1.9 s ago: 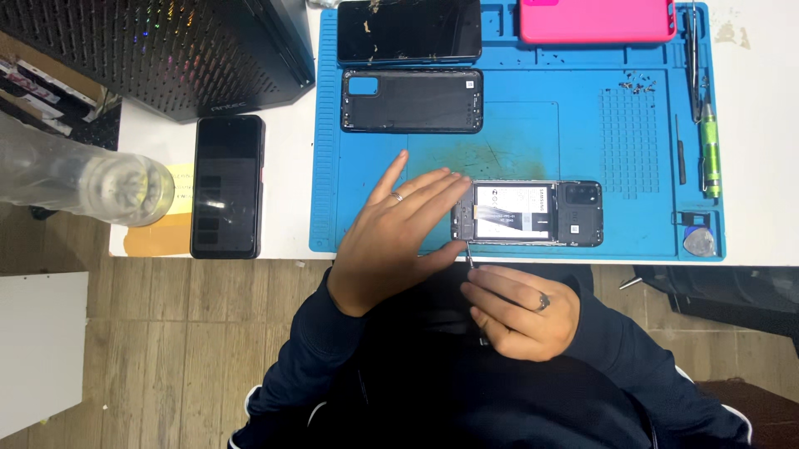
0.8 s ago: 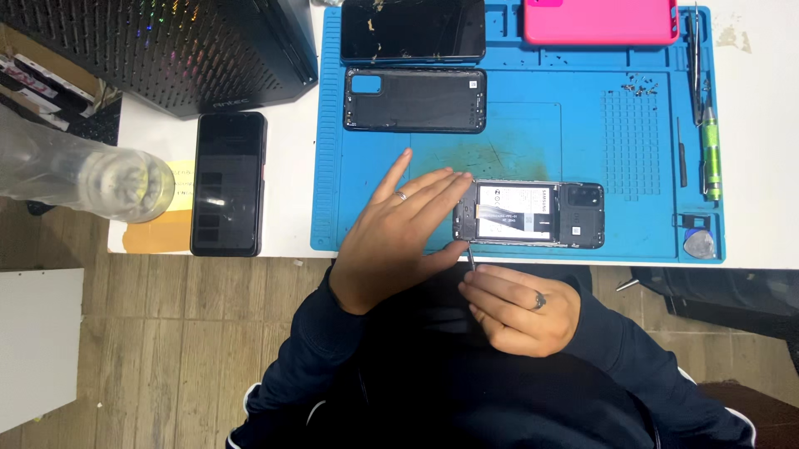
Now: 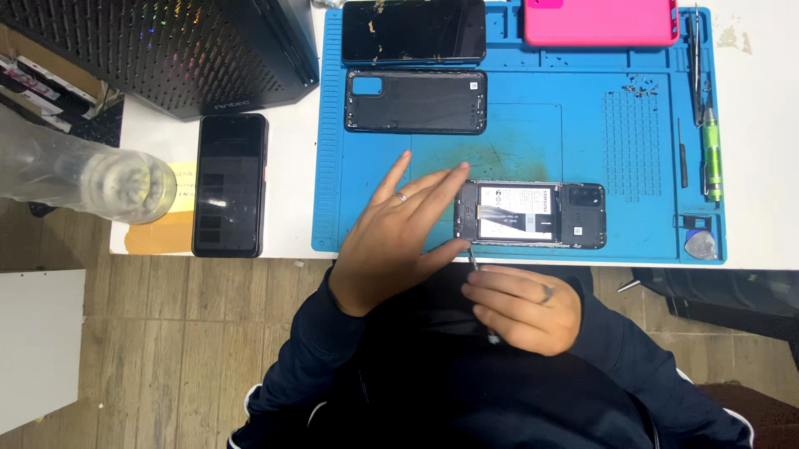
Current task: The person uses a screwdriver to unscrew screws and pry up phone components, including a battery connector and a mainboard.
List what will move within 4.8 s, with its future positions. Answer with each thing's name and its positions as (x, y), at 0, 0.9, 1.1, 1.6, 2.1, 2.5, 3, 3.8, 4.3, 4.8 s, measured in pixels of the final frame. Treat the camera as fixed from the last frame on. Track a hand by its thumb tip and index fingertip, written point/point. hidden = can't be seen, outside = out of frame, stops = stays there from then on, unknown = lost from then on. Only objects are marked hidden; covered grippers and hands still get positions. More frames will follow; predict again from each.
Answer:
black precision screwdriver with ribbed grip: (483, 297) (508, 178) (505, 179) (502, 182) (491, 182) stops
left hand: (467, 242)/(463, 169) (465, 246)/(459, 150) stops
right hand: (487, 314)/(477, 307) (494, 193)/(537, 135) (490, 197)/(537, 137) (491, 198)/(534, 142) (504, 192)/(514, 144) (492, 193)/(501, 148) (494, 194)/(505, 158) (476, 205)/(501, 158) (478, 202)/(503, 152) (479, 200)/(503, 148)

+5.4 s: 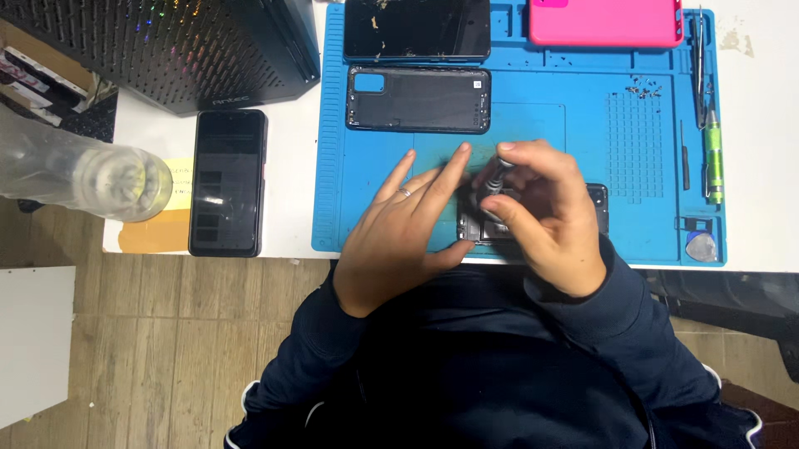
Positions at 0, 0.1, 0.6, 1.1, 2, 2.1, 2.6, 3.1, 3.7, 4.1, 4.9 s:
black precision screwdriver with ribbed grip: (493, 185) (490, 184) (490, 186) (493, 189) (493, 191) (494, 186) (492, 191) (525, 189) (509, 303) (491, 303) (538, 303)
right hand: (485, 199)/(506, 153) (495, 200)/(499, 158) (497, 200)/(499, 157) (499, 202)/(498, 162) (477, 216)/(506, 158) (485, 203)/(512, 150) (499, 205)/(505, 161) (514, 206)/(562, 163) (516, 315)/(519, 311) (492, 322)/(496, 319) (549, 336)/(543, 319)

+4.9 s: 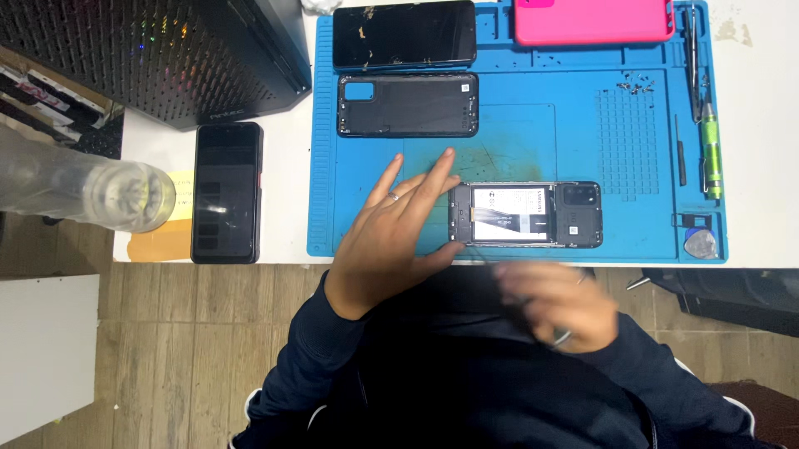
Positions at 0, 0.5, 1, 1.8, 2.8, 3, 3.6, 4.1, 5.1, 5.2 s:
black precision screwdriver with ribbed grip: (524, 303) (500, 185) (484, 187) (479, 177) (480, 184) (480, 183) (479, 184) (476, 190) stops
right hand: (534, 335)/(531, 318) (487, 202)/(534, 143) (485, 205)/(495, 151) (470, 190)/(484, 138) (481, 195)/(489, 150) (468, 198)/(491, 150) (485, 196)/(486, 154) (469, 211)/(482, 160) (483, 201)/(486, 158) (480, 208)/(488, 162)

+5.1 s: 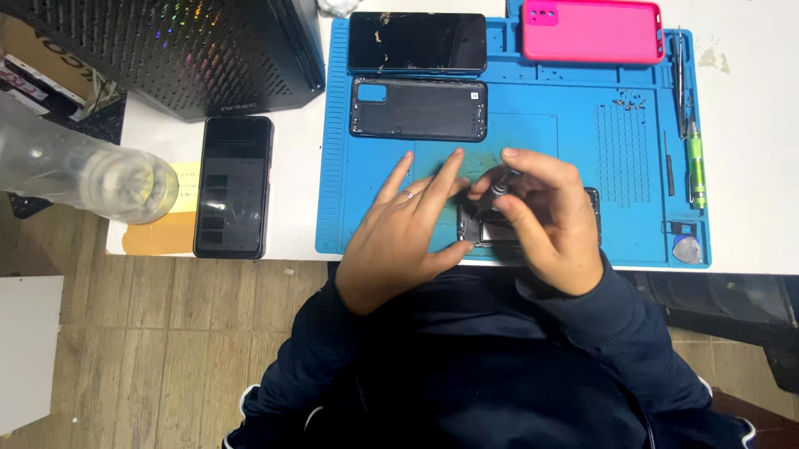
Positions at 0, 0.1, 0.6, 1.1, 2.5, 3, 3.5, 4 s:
right hand: (501, 200)/(508, 159) (497, 207)/(508, 163) (495, 203)/(521, 160) (497, 197)/(511, 144) (477, 208)/(525, 151) (477, 207)/(514, 162) (497, 197)/(518, 160) (494, 206)/(503, 168)

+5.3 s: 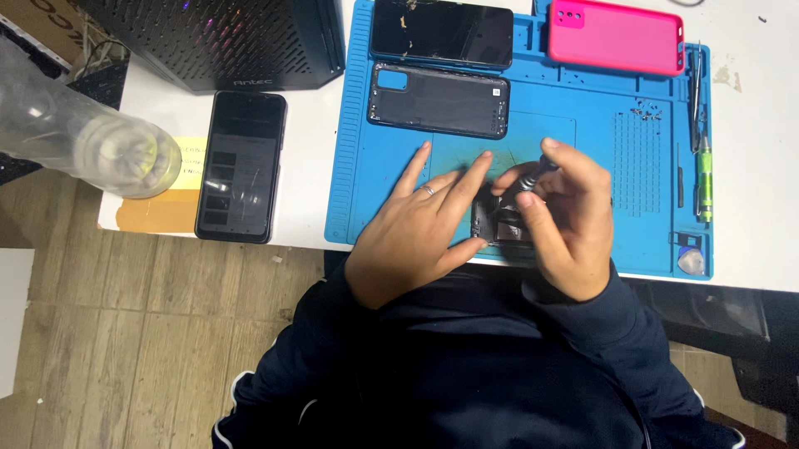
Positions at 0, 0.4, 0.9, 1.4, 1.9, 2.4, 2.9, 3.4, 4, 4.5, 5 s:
black precision screwdriver with ribbed grip: (527, 182) (521, 187) (527, 188) (525, 188) (697, 182) (670, 191) (646, 195) (639, 198) (638, 199) (642, 199) (633, 198)
small black phone speaker module: (484, 215) (484, 215) (484, 215) (484, 215) (484, 215) (484, 215) (485, 199) (448, 173) (426, 169) (404, 143) (464, 152)
left hand: (485, 245)/(488, 159) (483, 246)/(490, 157) (486, 242)/(491, 161) (487, 241)/(493, 162) (485, 250)/(492, 161) (497, 236)/(506, 195) (490, 212)/(500, 206) (442, 168)/(450, 159) (421, 159)/(421, 137) (384, 131)/(383, 104) (447, 140)/(449, 136)
right hand: (522, 194)/(547, 150) (518, 202)/(536, 156) (504, 201)/(549, 154) (523, 201)/(544, 155) (677, 183)/outside (657, 196)/(743, 157) (627, 202)/(709, 161) (622, 203)/(701, 163) (623, 207)/(701, 166) (629, 205)/(703, 167) (618, 204)/(693, 164)

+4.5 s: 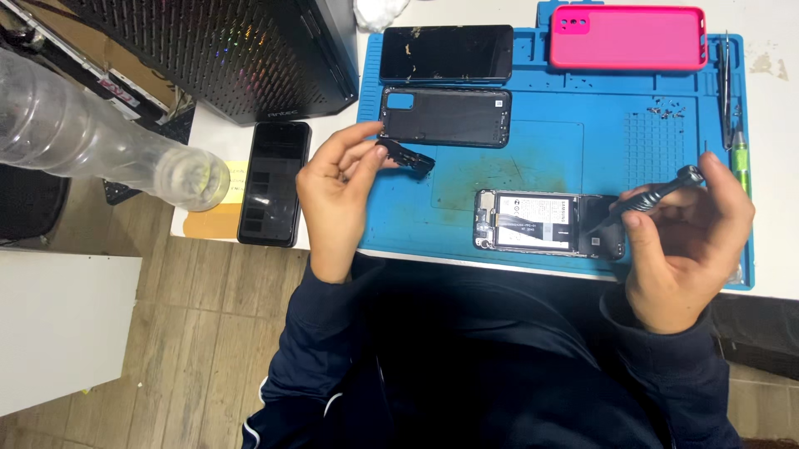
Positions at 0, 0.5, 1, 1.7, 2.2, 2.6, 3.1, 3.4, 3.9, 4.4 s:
black precision screwdriver with ribbed grip: (644, 201) (636, 201) (635, 208) (705, 200) (678, 193) (637, 152) (609, 157) (604, 159) (592, 169) (594, 161)
small black phone speaker module: (406, 157) (462, 163) (467, 157) (471, 163) stops
left hand: (382, 149)/(381, 125) (442, 153)/(442, 149) (444, 153)/(446, 139) (524, 263)/(552, 176) (512, 254)/(527, 182) (507, 253)/(521, 184) (538, 260)/(545, 221) stops
right hand: (632, 208)/(707, 165) (622, 207)/(699, 163) (619, 215)/(693, 170) (708, 199)/(793, 169) (670, 199)/(759, 163) (617, 162)/(682, 110) (594, 166)/(643, 119) (599, 167)/(635, 121) (601, 173)/(613, 140) (604, 164)/(607, 129)

